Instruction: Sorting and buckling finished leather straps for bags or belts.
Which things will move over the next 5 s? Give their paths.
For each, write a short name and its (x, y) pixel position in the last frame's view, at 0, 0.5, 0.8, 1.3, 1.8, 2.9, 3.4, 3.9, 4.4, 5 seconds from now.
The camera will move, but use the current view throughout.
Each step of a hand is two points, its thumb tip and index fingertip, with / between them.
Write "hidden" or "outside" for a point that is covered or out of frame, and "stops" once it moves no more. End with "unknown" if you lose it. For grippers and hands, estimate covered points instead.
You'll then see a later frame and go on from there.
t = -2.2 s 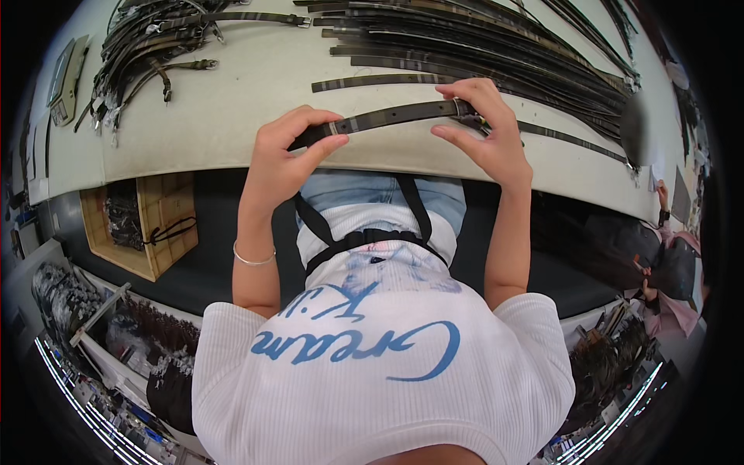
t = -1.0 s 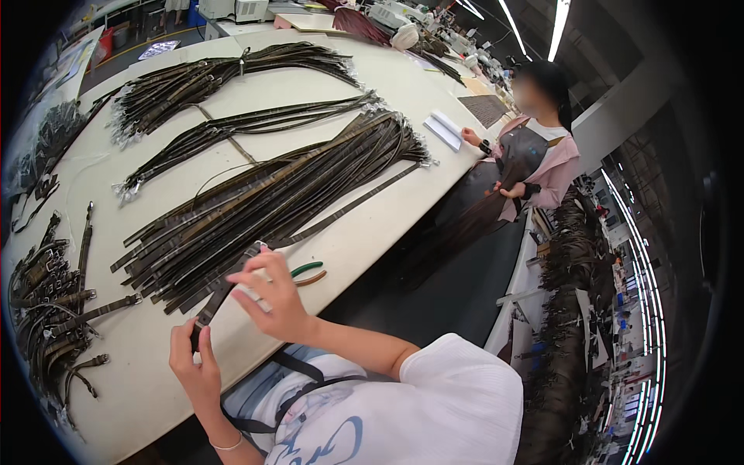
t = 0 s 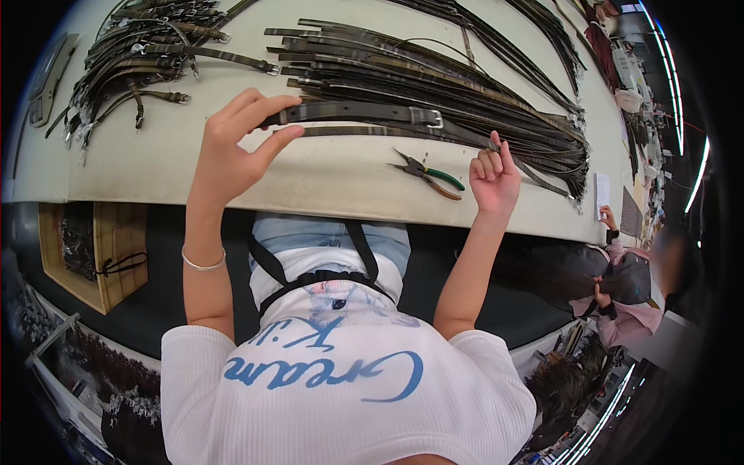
dark plaid strap with fastened buckle: (442, 123) (373, 132) (373, 121) (406, 79) (438, 61) (470, 52) (471, 48) (472, 48) (472, 48) hidden
small bunch of buckled dark straps: (494, 35) (494, 35) (494, 35) (494, 35) (494, 35) (494, 35) (494, 35) (462, 14) stops
left hand: (295, 131)/(298, 104) (203, 139)/(221, 108) (161, 127)/(186, 94) (193, 75)/(220, 42) (274, 15)/outside (381, 18)/(395, 7) (382, 21)/(389, 13) stops
right hand: (508, 145)/(496, 132) (525, 167)/(521, 159) (548, 168)/(550, 160) (587, 146)/(588, 140) (574, 112)/(581, 113) (440, 47)/(434, 38) (435, 41)/(430, 24) (418, 36)/(411, 8) (424, 32)/(417, 10) (419, 23)/(416, 2)

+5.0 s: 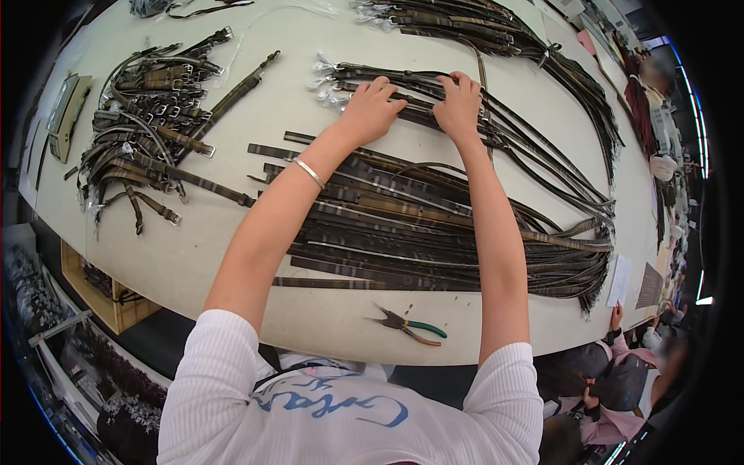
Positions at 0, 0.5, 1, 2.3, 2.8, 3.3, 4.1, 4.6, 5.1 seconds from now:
long dark plaid strap with holes: (432, 287) (432, 287) (432, 287) (449, 279) (468, 291) (444, 283) (393, 269) stops
left hand: (393, 115)/(403, 103) (393, 108)/(394, 64) (395, 87)/(393, 58) (294, 271)/(296, 264) (287, 272)/(289, 269) (274, 303)/(272, 299) (133, 279)/(134, 268) (124, 270)/(124, 259) (120, 265)/(122, 252)
right hand: (439, 107)/(437, 78) (457, 136)/(453, 107) (479, 262)/(476, 244) (422, 323)/(426, 309) (435, 312)/(446, 298) (501, 286)/(505, 278) (539, 270)/(537, 269) (553, 280)/(552, 274) (562, 280)/(559, 277)

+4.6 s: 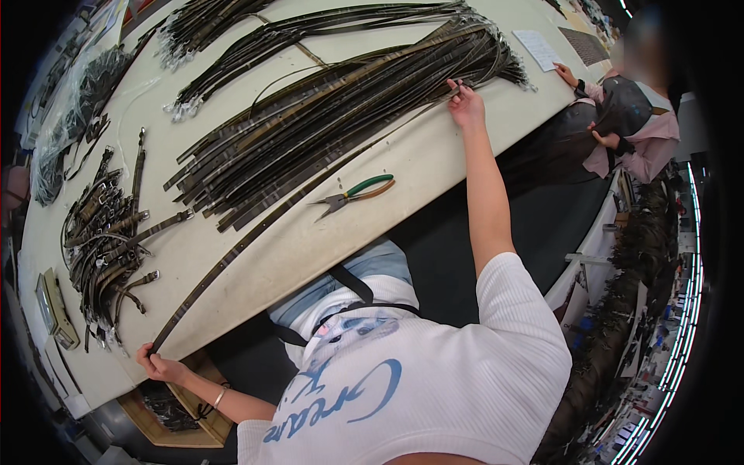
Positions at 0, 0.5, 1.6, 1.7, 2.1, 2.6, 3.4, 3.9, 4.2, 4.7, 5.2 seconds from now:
long dark plaid strap with holes: (314, 183) (316, 182) (322, 182) (314, 182) (317, 188) (324, 210) (310, 206) (270, 221) (273, 220) (323, 198) (348, 182)
short plaid strap with silver buckle: (157, 228) (157, 228) (157, 228) (157, 228) (157, 228) (157, 228) (157, 228) (157, 228) (157, 228) (151, 227) (153, 253)
left hand: (153, 354)/(148, 345) (151, 354)/(146, 344) (144, 334)/(145, 325) (144, 336)/(146, 329) (172, 270)/(164, 252) (314, 215)/(309, 223) (219, 271)/(216, 279) (211, 281)/(208, 289) (195, 286)/(194, 295) (189, 215)/(182, 202) (180, 239)/(174, 226)
right hand: (462, 83)/(456, 80) (469, 77)/(464, 78) (475, 81)/(470, 78) (469, 80)/(465, 76) (481, 94)/(478, 94) (482, 107)/(478, 108) (449, 90)/(465, 83) (252, 233)/(254, 233) (238, 250)/(233, 241) (244, 279)/(241, 269) (238, 231)/(237, 222)

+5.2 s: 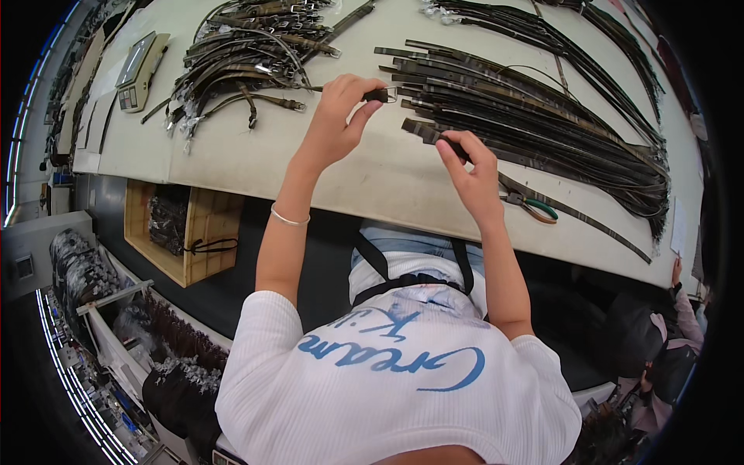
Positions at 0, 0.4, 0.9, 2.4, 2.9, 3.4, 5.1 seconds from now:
long dark plaid strap with holes: (544, 200) (550, 194) (563, 202) (560, 211) (557, 208) (547, 191) (547, 185)
short plaid strap with silver buckle: (331, 90) (372, 123) (401, 134) (423, 142) (409, 158) stops
left hand: (376, 104)/(383, 89) (414, 135)/(424, 112) (450, 157)/(468, 131) (449, 158)/(449, 112) (482, 167)/(489, 140) (482, 164)/(487, 144) (486, 170)/(493, 152)
right hand: (437, 148)/(440, 141) (454, 143)/(451, 138) (471, 155)/(461, 152) (513, 138)/(505, 127) (502, 148)/(496, 131) (544, 149)/(536, 127) (578, 174)/(560, 160)

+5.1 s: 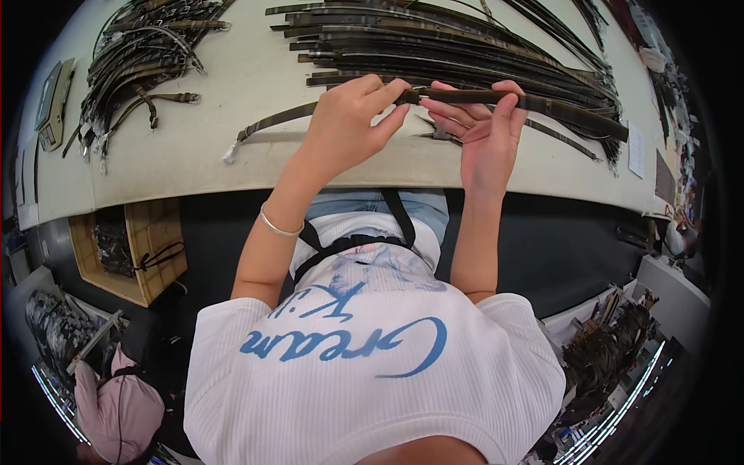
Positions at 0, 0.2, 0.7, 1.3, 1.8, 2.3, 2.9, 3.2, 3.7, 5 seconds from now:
long dark plaid strap with holes: (477, 112) (476, 111) (474, 111) (475, 110) (477, 100) (477, 116) (473, 119) (473, 121) (458, 116) (450, 126)
short plaid strap with silver buckle: (316, 108) (316, 108) (315, 108) (315, 107) (309, 111) (310, 104) (308, 91) (310, 103) (309, 109) (313, 108)
left hand: (401, 107)/(405, 86) (402, 107)/(405, 86) (401, 103)/(403, 83) (399, 100)/(400, 80) (393, 98)/(397, 80) (393, 100)/(394, 82) (387, 106)/(380, 67) (397, 113)/(393, 95) (391, 114)/(392, 98) (396, 112)/(397, 90)
right hand: (513, 95)/(488, 83) (519, 98)/(495, 86) (528, 106)/(505, 94) (525, 104)/(500, 90) (405, 78)/(408, 59) (409, 79)/(409, 89) (421, 79)/(420, 87) (407, 92)/(403, 83) (327, 96)/(321, 70) (431, 96)/(434, 108)

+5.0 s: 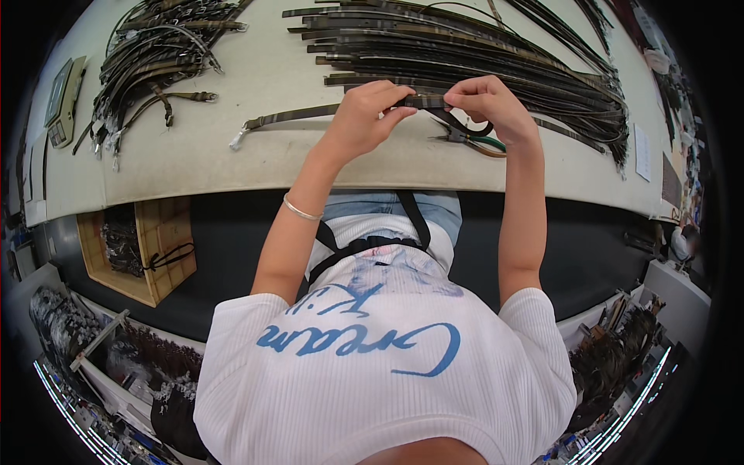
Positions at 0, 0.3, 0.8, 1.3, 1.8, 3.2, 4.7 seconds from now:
long dark plaid strap with holes: (465, 128) (459, 131) (458, 102) (440, 110) (442, 102) (483, 94) (451, 93)
short plaid strap with silver buckle: (331, 109) (331, 113) (328, 113) (321, 113) (319, 106) (360, 105) (350, 102)
left hand: (412, 114)/(413, 93) (410, 114)/(411, 93) (401, 99)/(402, 75) (393, 97)/(397, 71) (386, 98)/(391, 78) (266, 118)/(270, 129) (303, 140)/(298, 133)
right hand: (446, 99)/(449, 111) (437, 97)/(439, 111) (462, 72)/(438, 67) (427, 89)/(412, 91) (436, 78)/(427, 88) (491, 83)/(489, 86) (480, 151)/(485, 141)

